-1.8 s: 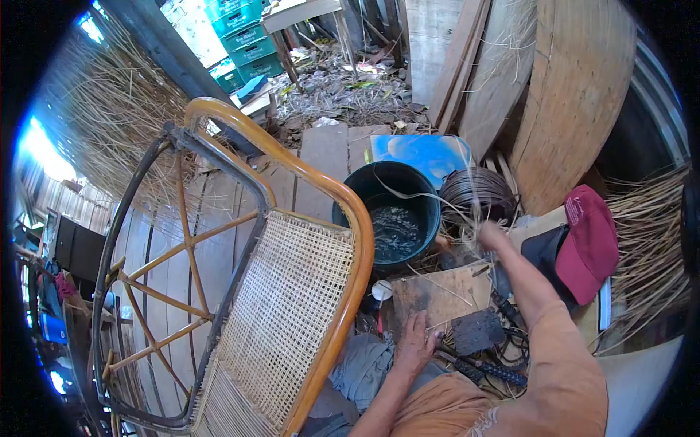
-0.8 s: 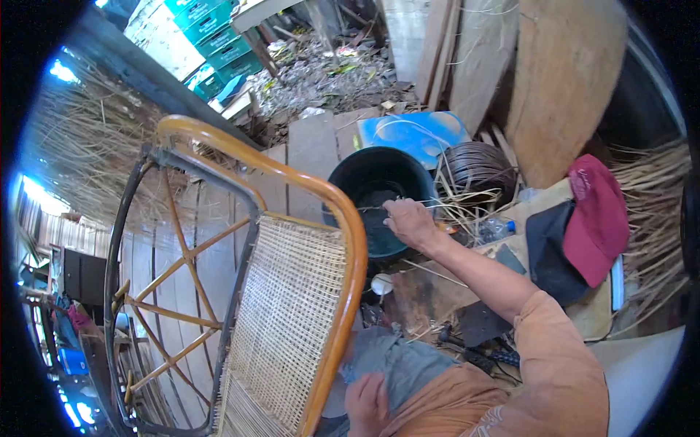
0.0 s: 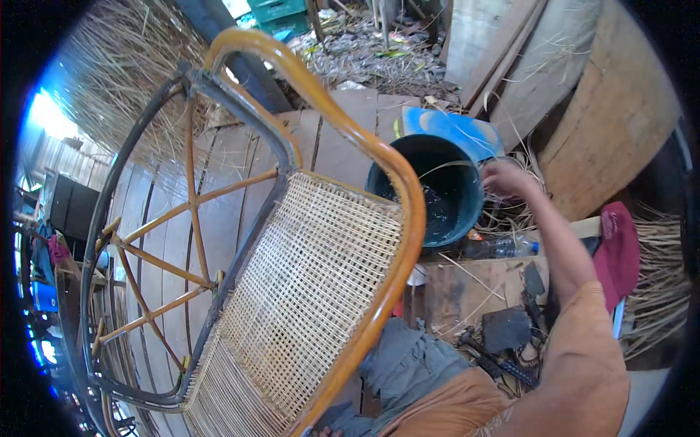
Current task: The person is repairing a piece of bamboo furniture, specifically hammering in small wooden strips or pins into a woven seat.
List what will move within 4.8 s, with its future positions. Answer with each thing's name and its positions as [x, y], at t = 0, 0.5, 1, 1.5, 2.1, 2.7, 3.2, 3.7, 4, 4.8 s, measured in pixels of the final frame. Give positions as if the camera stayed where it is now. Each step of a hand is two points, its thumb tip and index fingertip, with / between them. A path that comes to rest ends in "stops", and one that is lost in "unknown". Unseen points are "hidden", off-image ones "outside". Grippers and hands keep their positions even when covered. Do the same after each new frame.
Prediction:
thin pale rattan strip: [457, 164] [533, 194] hidden hidden hidden hidden hidden hidden hidden hidden
dark gray sponge pad: [506, 329] [506, 329] [506, 329] [506, 329] [530, 317] [437, 177] [417, 192] [384, 216] [351, 240] [277, 374]
left hand: outside/[337, 435] outside outside outside [316, 434]/[300, 430] [313, 427]/[283, 417] [322, 432]/[289, 421] [322, 428]/[293, 424] [307, 428]/[285, 429] [300, 435]/[282, 435]
right hand: [484, 186]/[486, 183] [503, 224]/[505, 215] [464, 237]/[461, 240] [495, 302]/[491, 262] [562, 279]/[527, 282] [438, 184]/[441, 171] [414, 190]/[412, 181] [480, 161]/[480, 147] [368, 237]/[349, 183] [305, 376]/[281, 351]

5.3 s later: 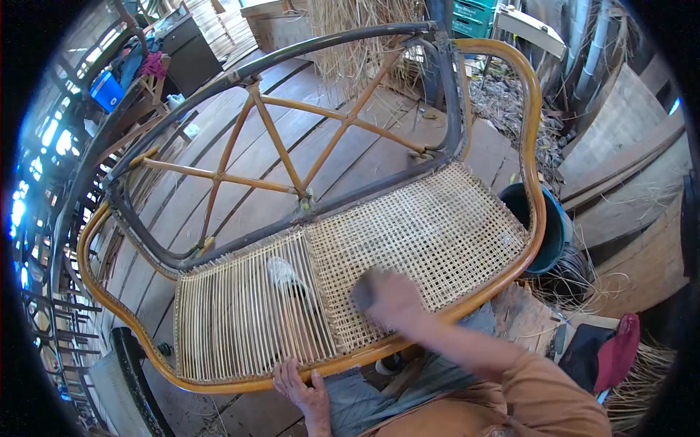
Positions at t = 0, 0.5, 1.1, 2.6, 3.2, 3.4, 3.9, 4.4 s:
dark gray sponge pad: [364, 293] [449, 188] [468, 187] [547, 284] hidden hidden hidden hidden
left hand: [313, 373]/[294, 363] [317, 376]/[297, 366] [314, 369]/[297, 363] [336, 387]/[308, 371] [352, 386]/[317, 369] [378, 388]/[353, 365] [427, 377]/[436, 369] [482, 373]/[476, 370]
right hand: [371, 301]/[377, 281] [440, 186]/[456, 183] [464, 189]/[481, 176] [543, 297]/[553, 288] [561, 328]/[562, 323] [561, 365]/[561, 362] [492, 388]/[500, 381] [494, 394]/[510, 383]

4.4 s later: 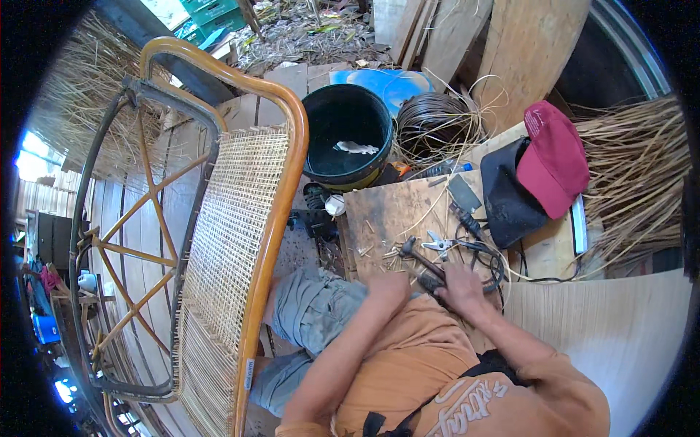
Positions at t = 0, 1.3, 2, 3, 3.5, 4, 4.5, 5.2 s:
hammer with blue-black wrapped handle: [442, 274] hidden [477, 286] [485, 277] [490, 273] [478, 245] [388, 298] [262, 306]
small flat wooden block: hidden hidden hidden hidden [463, 268] [396, 252] [341, 351] [166, 323]
left hand: [403, 284]/[397, 285] [390, 282]/[390, 280] [403, 277]/[397, 277] [444, 286]/[446, 271] [435, 280]/[428, 268] [397, 268]/[389, 240] [358, 366]/[334, 328] [169, 320]/[160, 312]
right hand: [441, 291]/[448, 269] [369, 252]/[368, 238] [471, 244]/[473, 237] [463, 274]/[465, 265] [480, 258]/[481, 246] [483, 222]/[482, 200] [365, 234]/[358, 218] [289, 336]/[292, 323]

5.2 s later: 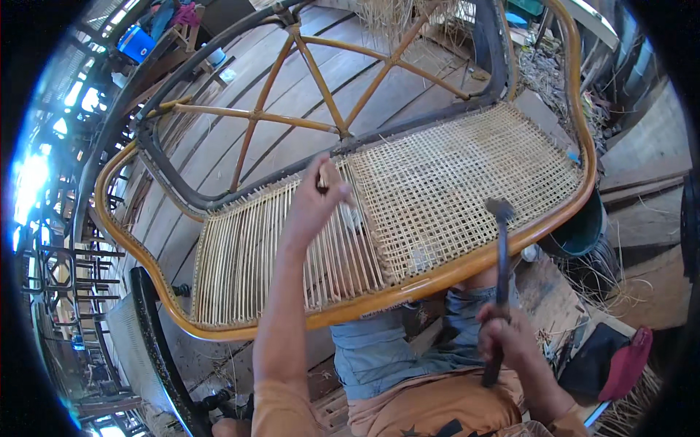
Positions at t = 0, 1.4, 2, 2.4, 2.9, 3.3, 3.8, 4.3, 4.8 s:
hammer with blue-black wrapped handle: [501, 293] [395, 194] [394, 197] [402, 185] [412, 193] [395, 191] [392, 195] [407, 199] [411, 209]
small flat wooden block: [331, 178] [351, 152] [353, 139] [337, 136] [342, 141] [348, 141] [351, 139] [348, 151] [349, 146]
left hand: [351, 184]/[329, 160] [355, 141]/[348, 137] [356, 135]/[349, 132] [339, 128]/[334, 124] [349, 135]/[344, 133] [353, 135]/[347, 128] [356, 136]/[351, 128] [352, 141]/[349, 139] [352, 135]/[349, 132]
right hand: [487, 332]/[475, 316] [390, 190]/[389, 188] [397, 179]/[396, 191] [403, 173]/[402, 177] [405, 193]/[407, 194] [384, 179]/[389, 186] [384, 184]/[387, 193] [401, 193]/[401, 190] [402, 200]/[401, 196]

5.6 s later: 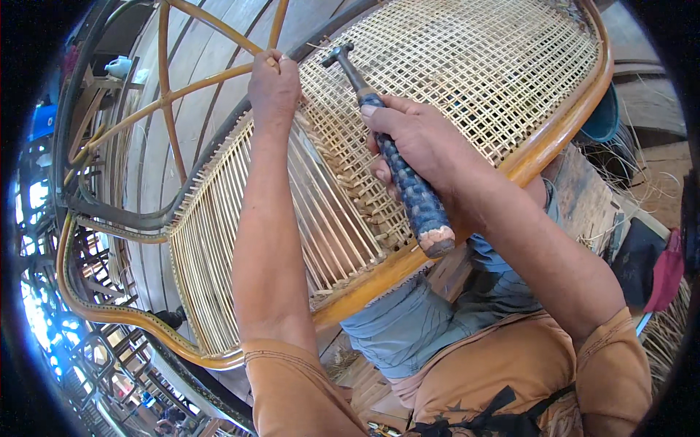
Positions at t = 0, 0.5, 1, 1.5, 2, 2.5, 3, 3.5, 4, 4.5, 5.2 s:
hammer with blue-black wrapped handle: [384, 138] [381, 135] [383, 138] [378, 142] [381, 135] [385, 128] [435, 146] [421, 164] [470, 183] [454, 201] [455, 209]
small flat wooden block: [278, 69] [274, 77] [284, 90] [287, 74] [282, 70] [280, 70] [278, 73] [294, 83] [268, 102] [293, 93] [299, 111]
left hand: [286, 58]/[282, 57] [273, 58]/[270, 58] [269, 70]/[271, 66] [287, 58]/[282, 55] [284, 59]/[278, 57] [285, 57]/[278, 57] [289, 61]/[281, 59] [296, 64]/[290, 63] [265, 80]/[262, 78] [300, 81]/[292, 76] [297, 92]/[291, 86]
right hand: [367, 113]/[363, 127] [362, 109]/[358, 114] [367, 116]/[359, 111] [361, 118]/[359, 130] [365, 106]/[367, 124] [367, 103]/[362, 111] [408, 134]/[398, 129] [395, 124]/[404, 156] [454, 150]/[453, 170] [439, 176]/[438, 197] [446, 174]/[444, 203]

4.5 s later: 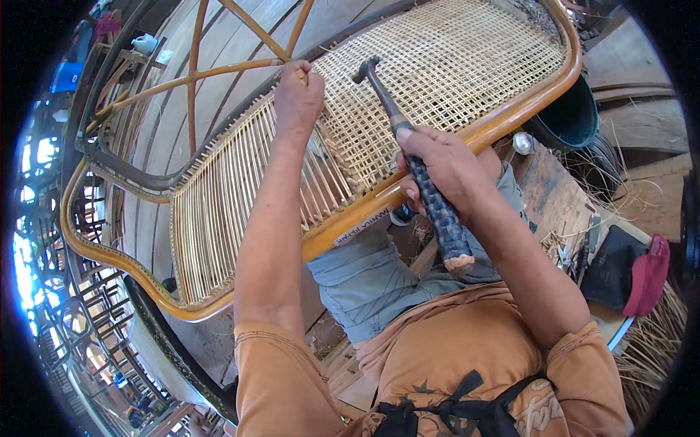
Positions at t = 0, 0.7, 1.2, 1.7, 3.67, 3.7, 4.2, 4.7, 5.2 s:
hammer with blue-black wrapped handle: [413, 157] [415, 164] [403, 179] [417, 190] [446, 218] [448, 218] [457, 220] [445, 238] [448, 240]
small flat wooden block: [305, 80] [308, 93] [315, 91] [306, 99] [317, 115] [315, 115] [329, 117] [322, 124] [331, 119]
left hand: [312, 70]/[306, 67] [308, 77]/[304, 73] [315, 81]/[310, 75] [313, 91]/[309, 86] [328, 102]/[323, 97] [326, 102]/[319, 97] [340, 108]/[334, 103] [335, 111]/[332, 107] [349, 111]/[345, 107]
right hand: [401, 135]/[401, 154] [407, 135]/[406, 159] [387, 152]/[390, 177] [409, 162]/[407, 186] [440, 202]/[430, 214] [443, 200]/[433, 211] [455, 201]/[441, 210] [443, 224]/[437, 241] [446, 229]/[433, 237]

